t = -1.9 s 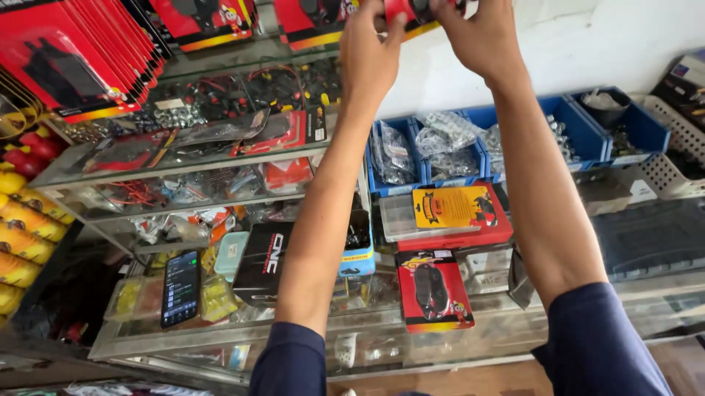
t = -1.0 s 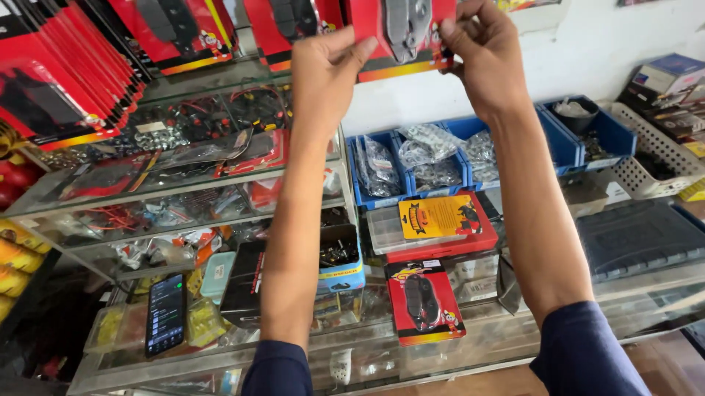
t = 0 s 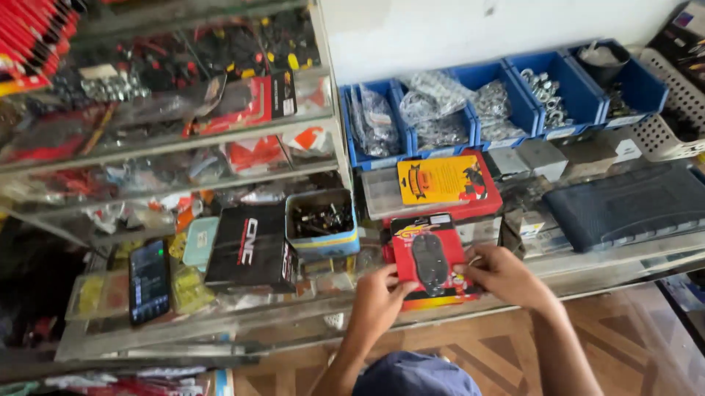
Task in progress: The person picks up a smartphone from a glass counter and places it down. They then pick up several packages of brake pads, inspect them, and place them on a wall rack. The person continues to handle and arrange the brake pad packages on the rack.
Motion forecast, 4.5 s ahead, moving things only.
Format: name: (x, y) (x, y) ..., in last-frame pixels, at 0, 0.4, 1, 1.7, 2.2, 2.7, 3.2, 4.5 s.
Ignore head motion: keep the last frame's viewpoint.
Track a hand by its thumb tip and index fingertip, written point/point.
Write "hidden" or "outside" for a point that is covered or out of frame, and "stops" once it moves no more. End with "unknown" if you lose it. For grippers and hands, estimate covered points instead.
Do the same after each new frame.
red brake pad package: (431, 261) (420, 279) (420, 279) (420, 279) (420, 279) (420, 279) hidden hidden
red brake pad package: hidden hidden outside outside outside outside (421, 277) (424, 290)
left hand: (414, 290)/(410, 275) (404, 277)/(387, 268) outside outside outside outside (402, 298)/(401, 277) outside
right hand: (461, 271)/(464, 273) (464, 226)/(470, 227) outside outside outside outside (450, 279)/(458, 286) outside

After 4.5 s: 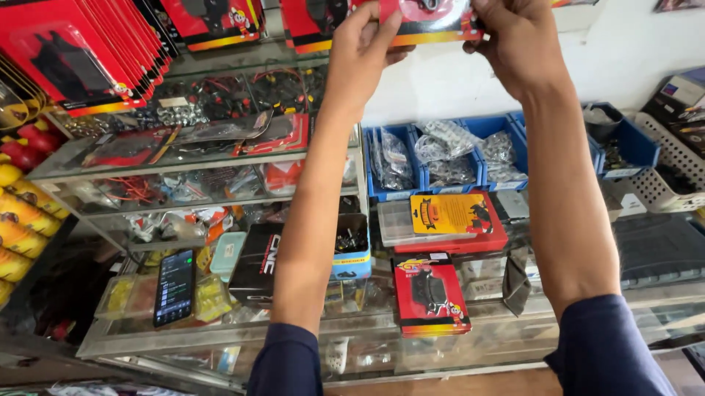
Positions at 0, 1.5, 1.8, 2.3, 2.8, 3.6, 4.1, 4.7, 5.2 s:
red brake pad package: (430, 13) (454, 3) outside outside outside (443, 226) (438, 292) stops
left hand: (396, 23)/(402, 18) (412, 2)/outside outside outside outside (417, 209)/(397, 191) (411, 238)/(393, 225) (415, 48)/(407, 32) (401, 28)/(392, 18)
right hand: outside/(471, 2) outside outside outside outside (477, 219)/(472, 209) (461, 236)/(470, 238) (456, 7)/(456, 9) (475, 10)/outside

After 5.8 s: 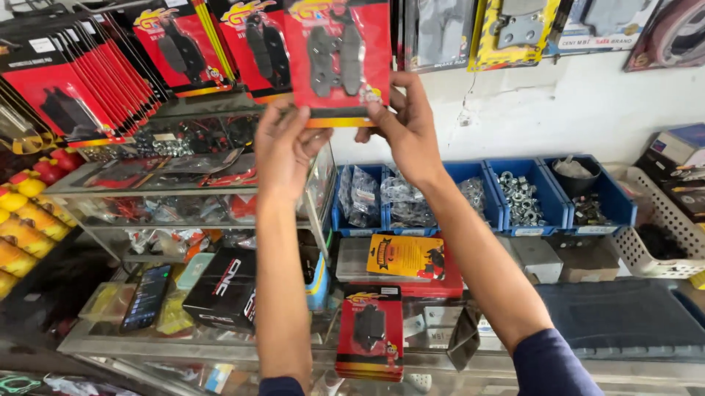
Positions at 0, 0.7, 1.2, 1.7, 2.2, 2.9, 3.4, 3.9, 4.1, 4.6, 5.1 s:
red brake pad package: (339, 57) (390, 281) (364, 325) (348, 315) (348, 315) (348, 315) (348, 315) hidden hidden hidden hidden
red brake pad package: hidden hidden hidden (337, 70) (318, 58) (290, 56) (300, 89) (359, 299) (359, 299) (330, 295) (330, 295)
red brake pad package: hidden hidden hidden hidden hidden hidden hidden (356, 74) (356, 74) (356, 74) (353, 61)
left hand: (301, 112)/(299, 102) (368, 305)/(366, 299) (346, 336)/(336, 326) (328, 208)/(318, 192) (301, 172)/(304, 160) (303, 96)/(314, 81) (303, 111)/(314, 90) (343, 321)/(348, 312) (343, 326)/(339, 302) (359, 247)/(345, 230) (351, 241)/(349, 227)
right hand: (372, 107)/(379, 83) (418, 292)/(424, 302) (394, 328)/(405, 345) (364, 102)/(365, 97) (361, 76)/(363, 82) (371, 93)/(379, 90) (382, 119)/(393, 104) (394, 330)/(394, 332) (393, 333)/(395, 337) (374, 126)/(380, 119) (368, 73)/(364, 74)

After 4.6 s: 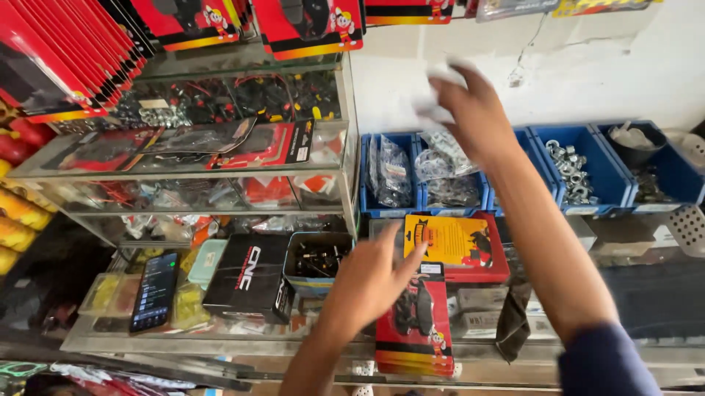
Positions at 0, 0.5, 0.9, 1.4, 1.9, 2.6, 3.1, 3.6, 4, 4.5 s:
red brake pad package: (409, 10) outside (428, 2) (428, 13) (425, 4) (405, 249) (398, 277) (432, 274) (447, 289) (456, 289)
dark wiping cloth: (513, 319) (513, 319) (513, 319) (513, 319) (513, 319) (513, 319) (511, 321) (496, 297) (446, 320) hidden
left hand: (423, 250)/(395, 224) (414, 244)/(406, 223) (416, 247)/(411, 226) (376, 124)/(368, 95) (365, 64)/(370, 45) (373, 250)/(374, 230) (374, 267)/(378, 251) (402, 267)/(394, 254) (422, 307)/(412, 287) (425, 311)/(421, 285)
right hand: (439, 90)/(441, 79) (439, 12)/(430, 14) (455, 39)/(453, 17) (469, 50)/(481, 41) (456, 60)/(479, 40) (468, 245)/(454, 235) (507, 326)/(514, 305) (496, 287)/(497, 252) (433, 342)/(435, 282) (431, 366)/(426, 301)

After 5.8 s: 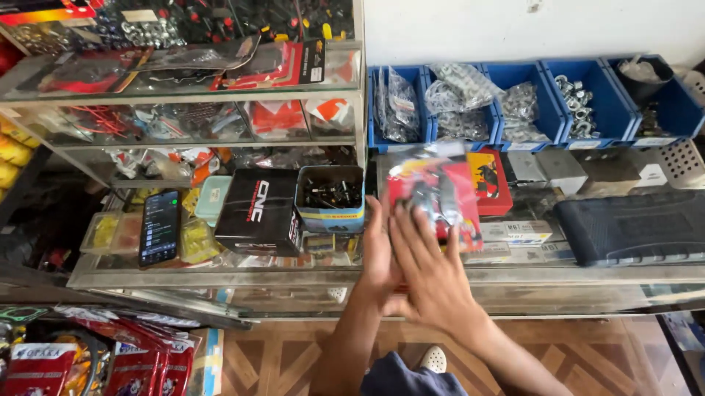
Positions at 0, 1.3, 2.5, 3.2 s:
red brake pad package: (432, 200) (418, 216) (406, 208) (410, 199)
dark wiping cloth: (414, 209) (454, 240) (432, 272) (397, 224)
left hand: (370, 200)/(400, 176) (390, 218)/(381, 193) (382, 218)/(381, 193) (370, 211)/(370, 193)
right hand: (377, 306)/(398, 218) (445, 270)/(444, 200) (413, 291)/(438, 226) (388, 303)/(386, 229)

